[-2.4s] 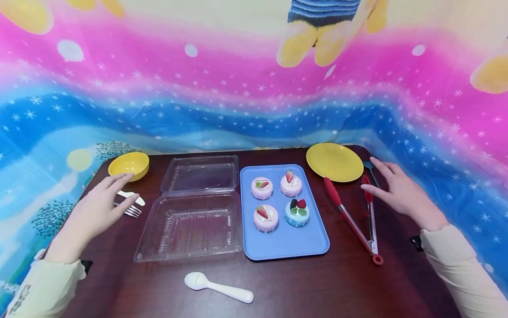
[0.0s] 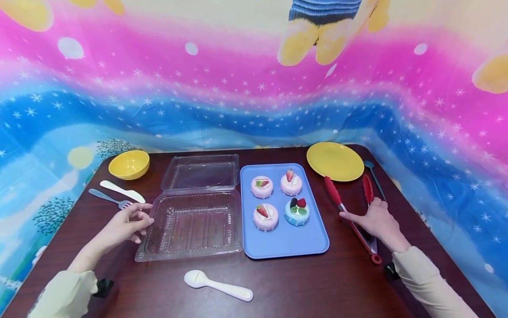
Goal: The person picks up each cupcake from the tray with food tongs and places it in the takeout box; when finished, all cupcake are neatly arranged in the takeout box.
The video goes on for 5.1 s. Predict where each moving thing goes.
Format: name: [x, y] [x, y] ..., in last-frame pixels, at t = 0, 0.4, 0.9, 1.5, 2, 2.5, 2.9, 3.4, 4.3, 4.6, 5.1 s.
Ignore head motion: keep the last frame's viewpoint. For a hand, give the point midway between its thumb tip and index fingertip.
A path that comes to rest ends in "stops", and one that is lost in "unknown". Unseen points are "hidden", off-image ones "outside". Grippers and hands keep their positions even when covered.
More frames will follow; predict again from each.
red and steel food tongs: [356, 216] [356, 216] [356, 217] [356, 216] [355, 216] [355, 215] [354, 216] [355, 214] [347, 227] [341, 226] [333, 225]
right hand: [353, 210] [353, 206] [354, 207] [355, 207] [355, 205] [355, 206] [354, 206] [354, 205] [345, 224] [337, 224] [331, 224]

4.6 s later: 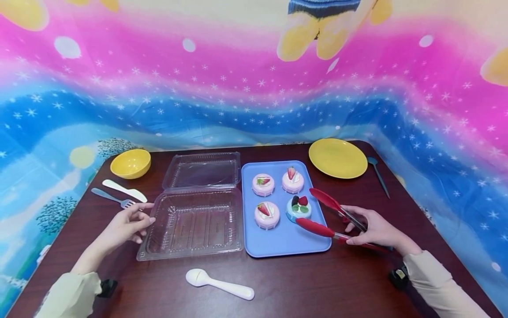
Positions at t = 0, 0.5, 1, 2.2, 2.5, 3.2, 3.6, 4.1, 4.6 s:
red and steel food tongs: [343, 224] [335, 224] [334, 224] [334, 223] [337, 222] [331, 207] [322, 202] [292, 196] [252, 193]
blue cupcake with berries: [298, 209] [298, 209] [298, 209] [299, 209] [302, 206] [295, 189] [285, 186] [253, 186] [209, 189]
right hand: [340, 223] [334, 223] [333, 223] [332, 224] [335, 222] [331, 207] [320, 202] [292, 196] [251, 194]

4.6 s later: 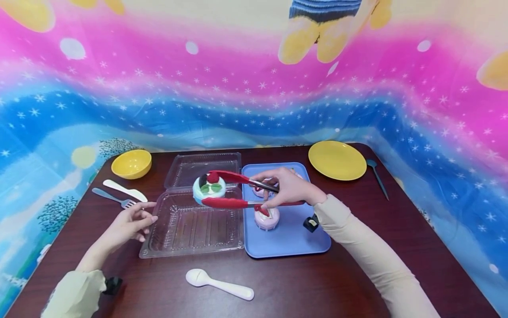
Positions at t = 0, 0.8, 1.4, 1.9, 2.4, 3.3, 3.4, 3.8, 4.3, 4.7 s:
red and steel food tongs: [252, 193] [219, 202] [211, 209] [210, 209] [210, 210] [210, 209] [210, 208] [222, 201] [268, 194] [299, 204]
blue cupcake with berries: [210, 189] [181, 205] [178, 213] stops
right hand: [251, 194] [218, 202] [209, 207] [208, 209] [209, 209] [208, 208] [209, 208] [221, 201] [265, 193] [297, 203]

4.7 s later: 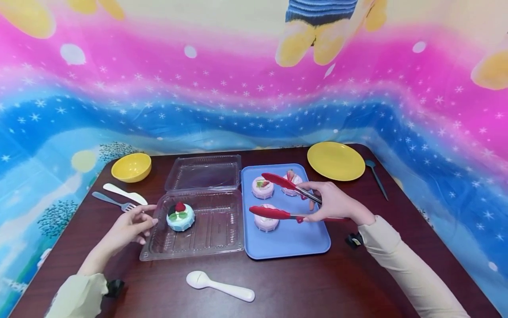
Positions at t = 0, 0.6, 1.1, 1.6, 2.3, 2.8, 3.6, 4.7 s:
red and steel food tongs: [298, 205] [307, 222] [304, 224] [301, 225] [301, 225] [302, 224] [301, 217] [276, 207]
pink cupcake with strawberry: [267, 219] [267, 219] [267, 219] [267, 219] [266, 215] [267, 214] [265, 205] [234, 203]
right hand: [296, 203] [304, 221] [300, 223] [298, 224] [297, 225] [298, 223] [298, 215] [271, 206]

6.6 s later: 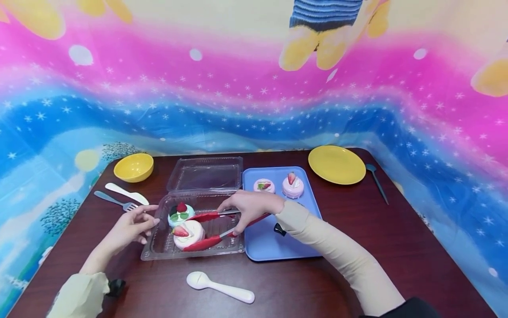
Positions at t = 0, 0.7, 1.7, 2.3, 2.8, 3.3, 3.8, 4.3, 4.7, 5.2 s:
pink cupcake with strawberry: [188, 234] [193, 236] stops

